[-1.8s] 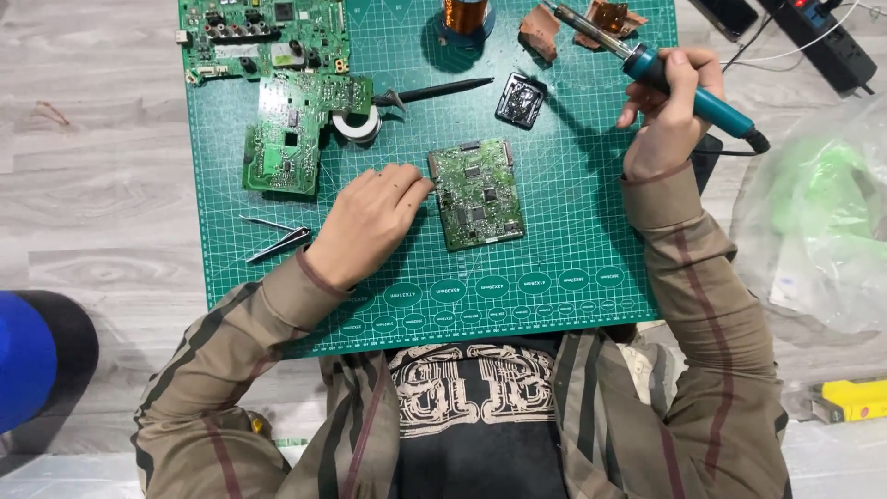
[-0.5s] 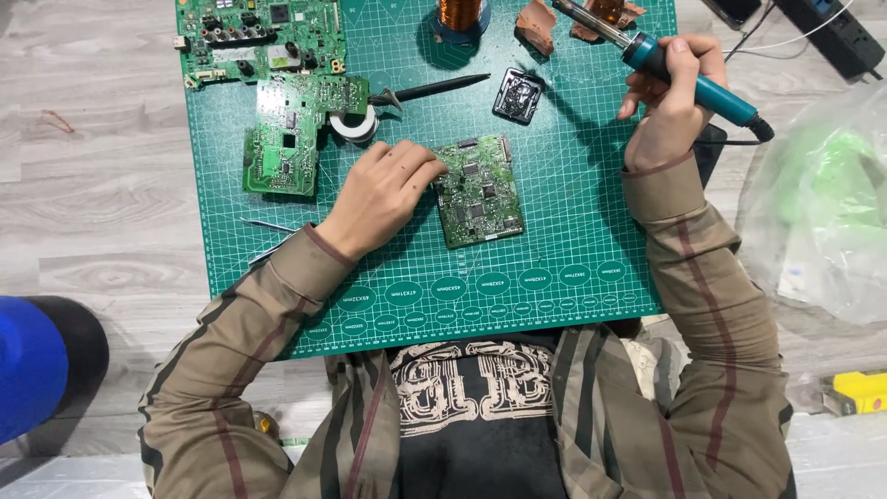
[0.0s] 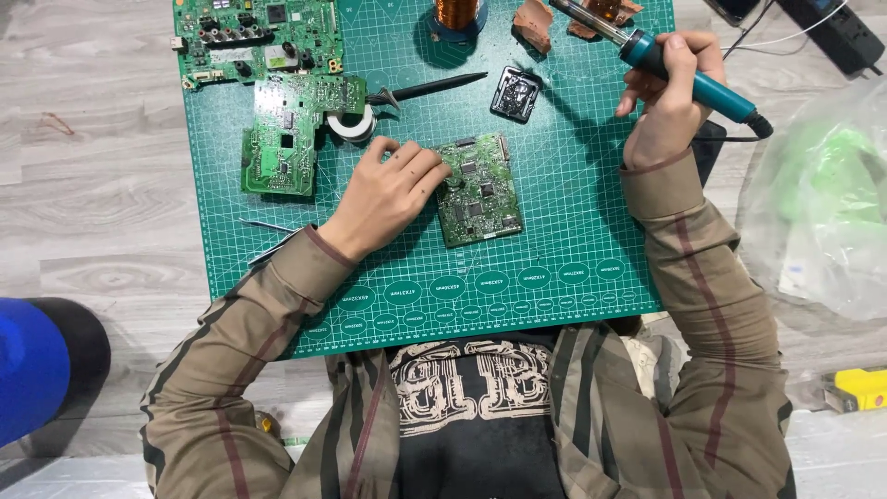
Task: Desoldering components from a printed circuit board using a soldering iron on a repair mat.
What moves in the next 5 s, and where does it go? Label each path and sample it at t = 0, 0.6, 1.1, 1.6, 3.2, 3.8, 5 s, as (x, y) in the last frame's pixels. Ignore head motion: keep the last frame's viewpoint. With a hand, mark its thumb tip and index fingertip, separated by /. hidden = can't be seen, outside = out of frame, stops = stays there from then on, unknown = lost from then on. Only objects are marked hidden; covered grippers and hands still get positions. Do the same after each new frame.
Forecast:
teal soldering iron: (651, 57) (652, 52) (652, 35) (646, 39) (640, 41) (648, 50) (644, 51)
small square green circuit board: (475, 190) (474, 186) (482, 171) (475, 155) stops
left hand: (437, 175)/(447, 159) (409, 160)/(434, 130) (417, 155)/(432, 148) (425, 184)/(433, 177) (438, 187)/(437, 183) (410, 186)/(413, 161) (440, 183)/(444, 164)
right hand: (680, 42)/(667, 41) (680, 37)/(667, 37) (686, 10)/(668, 15) (678, 15)/(659, 18) (672, 18)/(652, 23) (677, 34)/(665, 33) (673, 36)/(659, 36)

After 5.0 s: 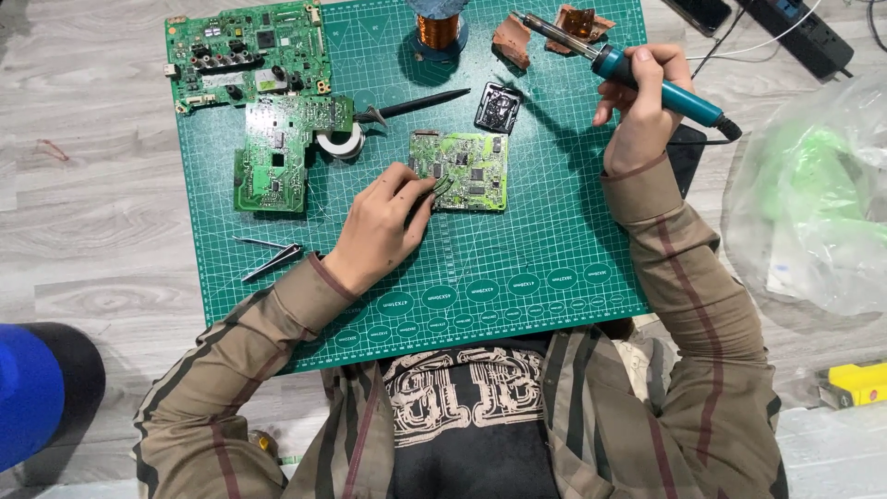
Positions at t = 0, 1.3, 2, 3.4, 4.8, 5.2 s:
teal soldering iron: (619, 68) (619, 70) (619, 70) (601, 225) (562, 250) (562, 250)
left hand: (428, 197)/(432, 179) (415, 185)/(420, 177) (416, 183)/(423, 180) (423, 195)/(430, 195) (428, 203)/(433, 202) (429, 203)/(434, 202)
right hand: (645, 54)/(632, 54) (645, 55)/(632, 56) (645, 56)/(632, 56) (645, 216)/(608, 206) (567, 250)/(556, 241) (566, 250)/(556, 241)

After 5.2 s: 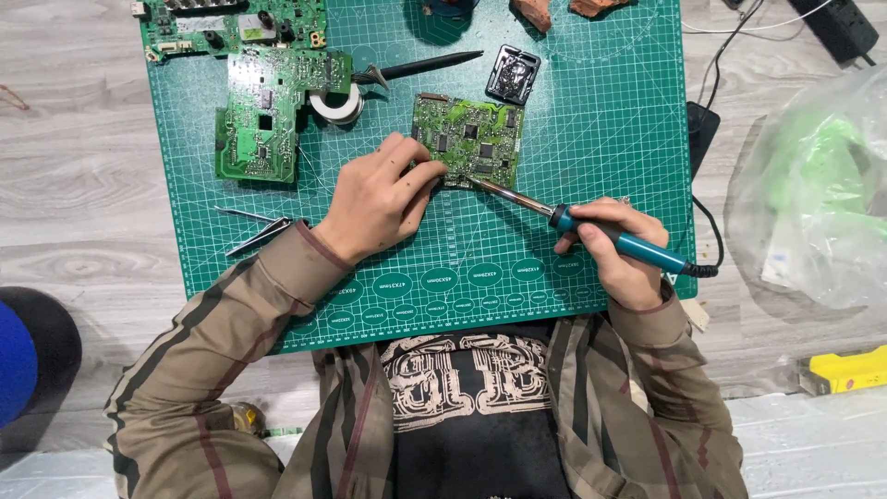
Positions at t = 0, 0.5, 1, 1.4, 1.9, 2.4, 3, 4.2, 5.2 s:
teal soldering iron: (577, 225) (595, 216) (599, 214) stops
left hand: (435, 168)/(440, 168) (434, 166)/(440, 164) (433, 163)/(438, 162) (434, 164)/(439, 167) (434, 165)/(437, 170) (434, 166)/(437, 171) (428, 165)/(435, 159) (429, 161)/(433, 162) (421, 141)/(436, 145)
right hand: (581, 225)/(570, 214) (608, 216)/(593, 205) (617, 215)/(601, 203) (614, 213)/(600, 204) (614, 214)/(600, 203) (614, 214)/(600, 202) (619, 212)/(605, 202) stops

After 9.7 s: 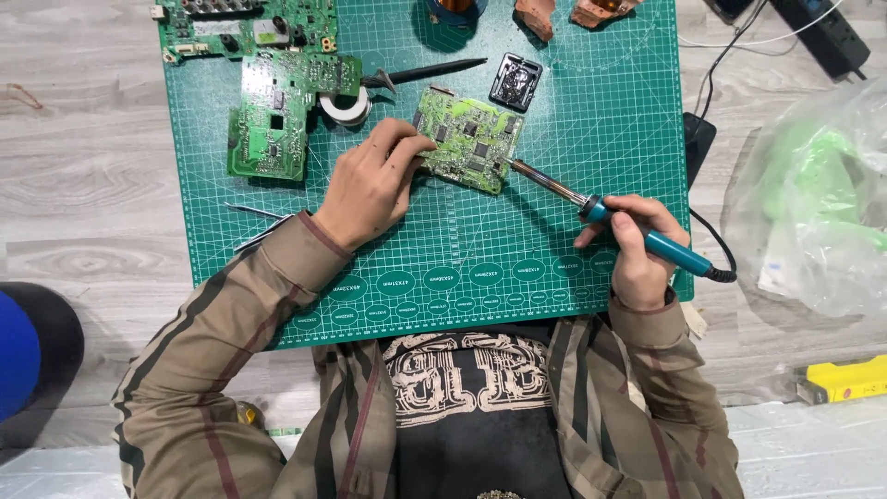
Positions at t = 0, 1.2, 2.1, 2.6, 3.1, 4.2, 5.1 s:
teal soldering iron: (606, 215) (577, 226) (574, 228) (574, 228) (571, 228) (568, 231) (541, 245)
left hand: (417, 147)/(432, 143) (430, 163)/(436, 151) (441, 173)/(443, 167) stops
right hand: (621, 214)/(607, 204) (596, 246)/(572, 222) (595, 249)/(568, 228) (594, 248)/(568, 226) (593, 249)/(569, 228) (587, 252)/(564, 231) (552, 271)/(534, 246)

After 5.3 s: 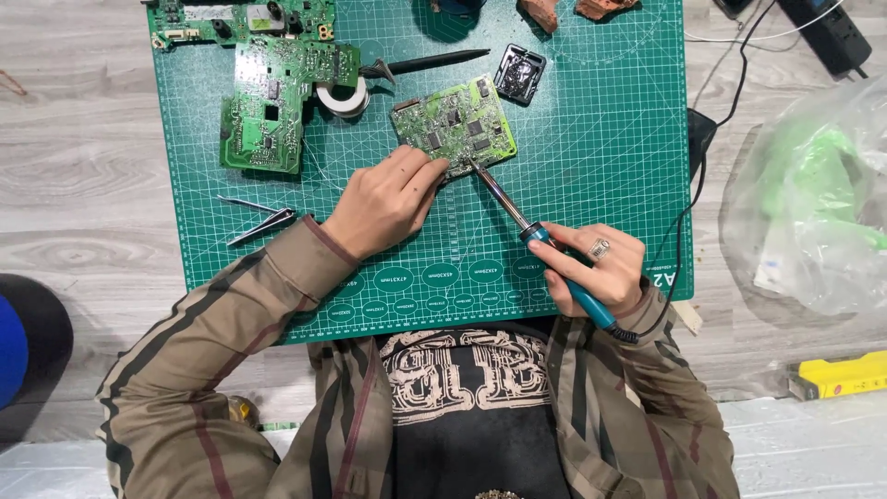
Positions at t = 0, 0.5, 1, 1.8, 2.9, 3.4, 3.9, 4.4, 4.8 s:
teal soldering iron: (541, 243) (539, 244) (539, 250) (543, 250) (574, 235) (574, 234) (575, 231) (578, 131) (574, 131)
small square green circuit board: (453, 130) (455, 129) (455, 126) (455, 128) (443, 136) (450, 151) stops
left hand: (440, 167)/(442, 162) (440, 168)/(444, 164) (438, 168)/(445, 164) (439, 169)/(444, 163) (443, 190)/(449, 181) (426, 165)/(428, 155) (407, 133)/(418, 125) (404, 125)/(411, 116) (408, 121)/(413, 114)
right hand: (552, 269)/(533, 242) (548, 272)/(529, 245) (548, 276)/(529, 249) (554, 278)/(534, 249) (592, 259)/(569, 230) (592, 258)/(569, 230) (590, 258)/(566, 225) (597, 188)/(570, 137) (589, 170)/(568, 133)

